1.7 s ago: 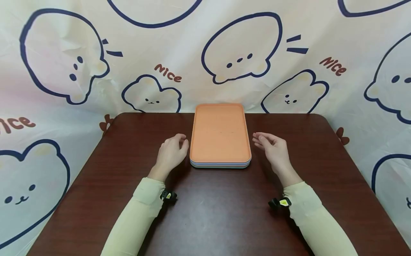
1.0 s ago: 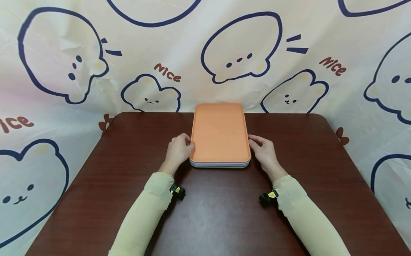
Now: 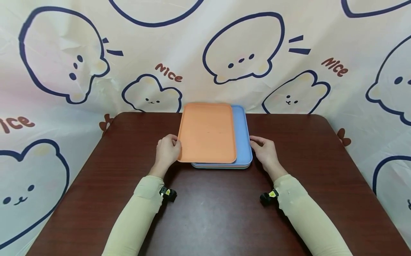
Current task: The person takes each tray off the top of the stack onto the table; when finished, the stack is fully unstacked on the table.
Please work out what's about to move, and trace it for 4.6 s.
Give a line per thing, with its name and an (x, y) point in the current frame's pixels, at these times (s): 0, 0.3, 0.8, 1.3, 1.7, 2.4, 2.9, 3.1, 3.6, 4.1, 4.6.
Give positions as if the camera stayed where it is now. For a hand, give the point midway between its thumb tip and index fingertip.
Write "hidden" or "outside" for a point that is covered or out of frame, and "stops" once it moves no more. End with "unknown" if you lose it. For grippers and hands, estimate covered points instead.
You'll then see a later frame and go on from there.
orange tray: (207, 132) (200, 131) (183, 132) (166, 131) (152, 134) (141, 139) stops
left hand: (174, 139) (166, 139) (148, 140) (130, 140) (117, 143) (106, 150) (105, 150) (105, 150) (102, 142) (149, 138) (183, 145)

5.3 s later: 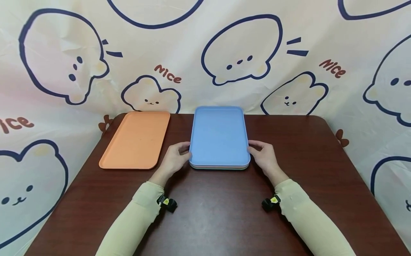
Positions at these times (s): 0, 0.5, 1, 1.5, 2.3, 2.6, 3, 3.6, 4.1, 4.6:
blue tray: (219, 136) (209, 136) (196, 135) (189, 135) (189, 134) (192, 135) (197, 137) (224, 135) (246, 135) (245, 138)
left hand: (186, 148) (176, 148) (161, 147) (154, 146) (156, 144) stops
right hand: (243, 145) (232, 145) (219, 144) (211, 143) (212, 143) (217, 140) (222, 142) (249, 142) (271, 143) (270, 145)

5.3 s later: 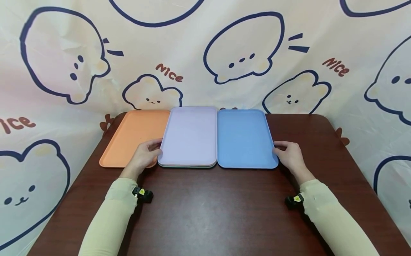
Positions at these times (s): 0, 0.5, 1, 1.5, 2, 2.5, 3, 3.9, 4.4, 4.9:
lavender tray: (190, 135) (190, 135) (190, 135) (190, 135) (190, 135) (190, 135) (195, 133) (228, 135) (263, 133) (291, 136)
right hand: (270, 146) (259, 141) (235, 139) (217, 141) (212, 142) (212, 142) (217, 136) (254, 139) (290, 139) (321, 142)

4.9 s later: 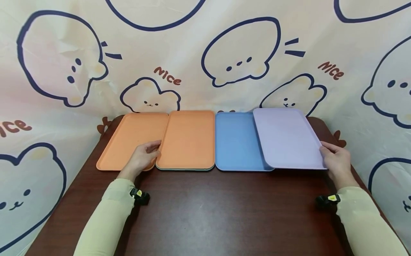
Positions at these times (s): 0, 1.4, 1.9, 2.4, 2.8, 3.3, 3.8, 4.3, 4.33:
lavender tray: (288, 138) (295, 141) stops
right hand: (317, 144) (318, 141) (283, 138) (254, 137) (236, 138) (221, 137) (212, 137) (209, 139) (209, 139)

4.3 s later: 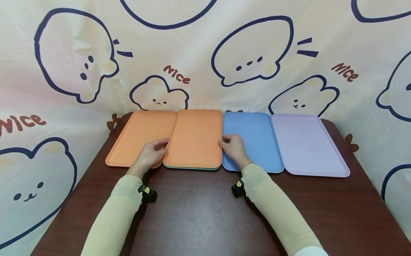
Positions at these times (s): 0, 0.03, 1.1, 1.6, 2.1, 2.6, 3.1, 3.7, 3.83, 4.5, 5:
orange tray: (195, 138) (195, 138) (207, 135) (222, 132) (231, 139) (235, 145) (236, 154) (237, 173) (237, 177) (231, 195) (228, 202)
right hand: (216, 138) (216, 139) (229, 128) (243, 125) (252, 127) (253, 129) (252, 132) (244, 143) (243, 145) (233, 160) (228, 166)

